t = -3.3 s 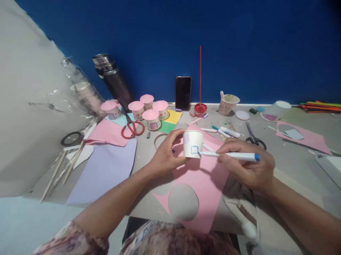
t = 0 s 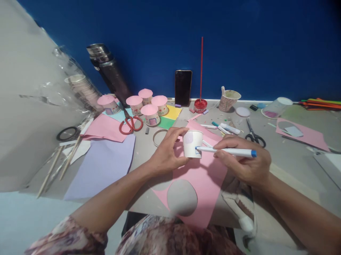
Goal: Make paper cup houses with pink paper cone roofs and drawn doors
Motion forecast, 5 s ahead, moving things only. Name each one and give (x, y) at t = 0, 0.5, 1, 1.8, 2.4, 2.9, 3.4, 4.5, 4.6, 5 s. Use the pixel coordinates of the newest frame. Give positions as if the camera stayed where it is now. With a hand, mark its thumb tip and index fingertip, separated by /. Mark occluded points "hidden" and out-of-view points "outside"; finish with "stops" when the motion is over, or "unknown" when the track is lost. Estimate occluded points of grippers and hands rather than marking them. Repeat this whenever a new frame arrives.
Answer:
white marker with blue end: (227, 151) (227, 153) (233, 149) (231, 153) (233, 152) (232, 153) (232, 151) (231, 151) (232, 151) (234, 150)
right hand: (218, 150)/(214, 153) (219, 151)/(215, 157) (223, 148)/(220, 153) (222, 152)/(218, 156) (223, 151)/(221, 158) (222, 151)/(220, 157) (223, 150)/(220, 156) (222, 149)/(219, 155) (223, 149)/(220, 155) (225, 147)/(222, 153)

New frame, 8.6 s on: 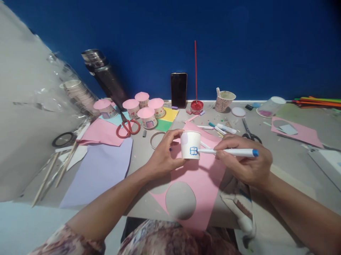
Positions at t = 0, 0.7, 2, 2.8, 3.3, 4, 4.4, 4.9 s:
white marker with blue end: (229, 152) (224, 154) (227, 151) (227, 152) (228, 150) (227, 139) (214, 131) (210, 137)
right hand: (219, 150)/(215, 156) (215, 152)/(212, 157) (218, 150)/(215, 155) (218, 151)/(215, 157) (217, 149)/(214, 152) (218, 139)/(213, 133) (200, 155)/(202, 129) (198, 165)/(200, 133)

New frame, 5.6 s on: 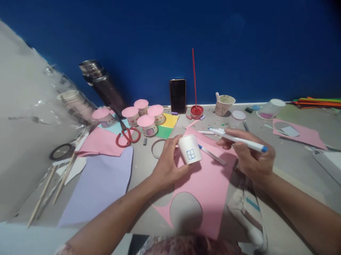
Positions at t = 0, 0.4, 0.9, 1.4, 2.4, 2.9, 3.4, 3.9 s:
white paper cup with drawn blue windows: (190, 149) (189, 151) (191, 154) stops
white marker with blue end: (238, 140) (228, 159) (223, 163) (220, 165) (226, 164) (227, 161) stops
left hand: (190, 163)/(184, 137) (188, 163)/(186, 137) (186, 166)/(190, 140) (186, 168)/(191, 141) stops
right hand: (233, 144)/(226, 132) (218, 158)/(213, 158) (214, 163)/(207, 164) (212, 165)/(205, 165) (214, 162)/(210, 166) (218, 159)/(214, 164) (218, 159)/(213, 162) (219, 161)/(214, 166)

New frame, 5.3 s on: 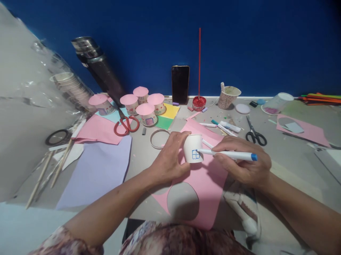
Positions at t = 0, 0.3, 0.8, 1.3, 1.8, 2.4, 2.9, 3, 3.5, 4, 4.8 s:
white marker with blue end: (228, 154) (229, 155) (230, 153) (230, 153) (230, 154) (233, 152) (231, 156) (229, 157) (226, 158) (227, 161) (229, 155)
left hand: (188, 162)/(194, 136) (188, 161)/(195, 136) (189, 161)/(193, 137) (189, 161)/(194, 137) (191, 161)/(194, 137) (191, 161)/(194, 137) (192, 162)/(194, 136) (192, 162)/(195, 136) (194, 164)/(196, 137) (194, 165)/(196, 137) (198, 165)/(196, 137)
right hand: (217, 152)/(211, 156) (218, 152)/(212, 157) (220, 150)/(215, 156) (219, 150)/(215, 155) (220, 151)/(216, 156) (222, 148)/(217, 154) (220, 153)/(216, 159) (218, 154)/(214, 158) (215, 157)/(210, 162) (216, 158)/(211, 163) (219, 153)/(214, 159)

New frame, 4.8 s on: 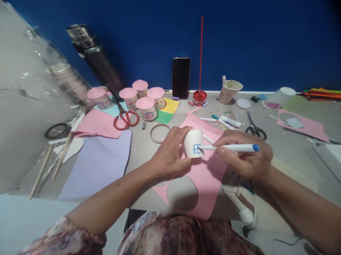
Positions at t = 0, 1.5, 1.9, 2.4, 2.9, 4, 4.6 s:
white paper cup with drawn blue windows: (193, 144) (193, 142) (190, 135) (177, 120) (178, 133) (192, 136) (193, 136)
white marker with blue end: (229, 147) (235, 140) (233, 120) (234, 116) (225, 127) (231, 140) (230, 139)
left hand: (198, 158)/(196, 131) (191, 155)/(192, 130) (188, 150)/(184, 122) (166, 118)/(178, 122) (165, 120)/(176, 124) (182, 136)/(193, 134) (183, 136)/(194, 135)
right hand: (219, 146)/(214, 152) (224, 139)/(221, 142) (227, 116)/(223, 118) (229, 114)/(222, 114) (217, 126)/(211, 122) (220, 139)/(217, 138) (217, 138)/(215, 137)

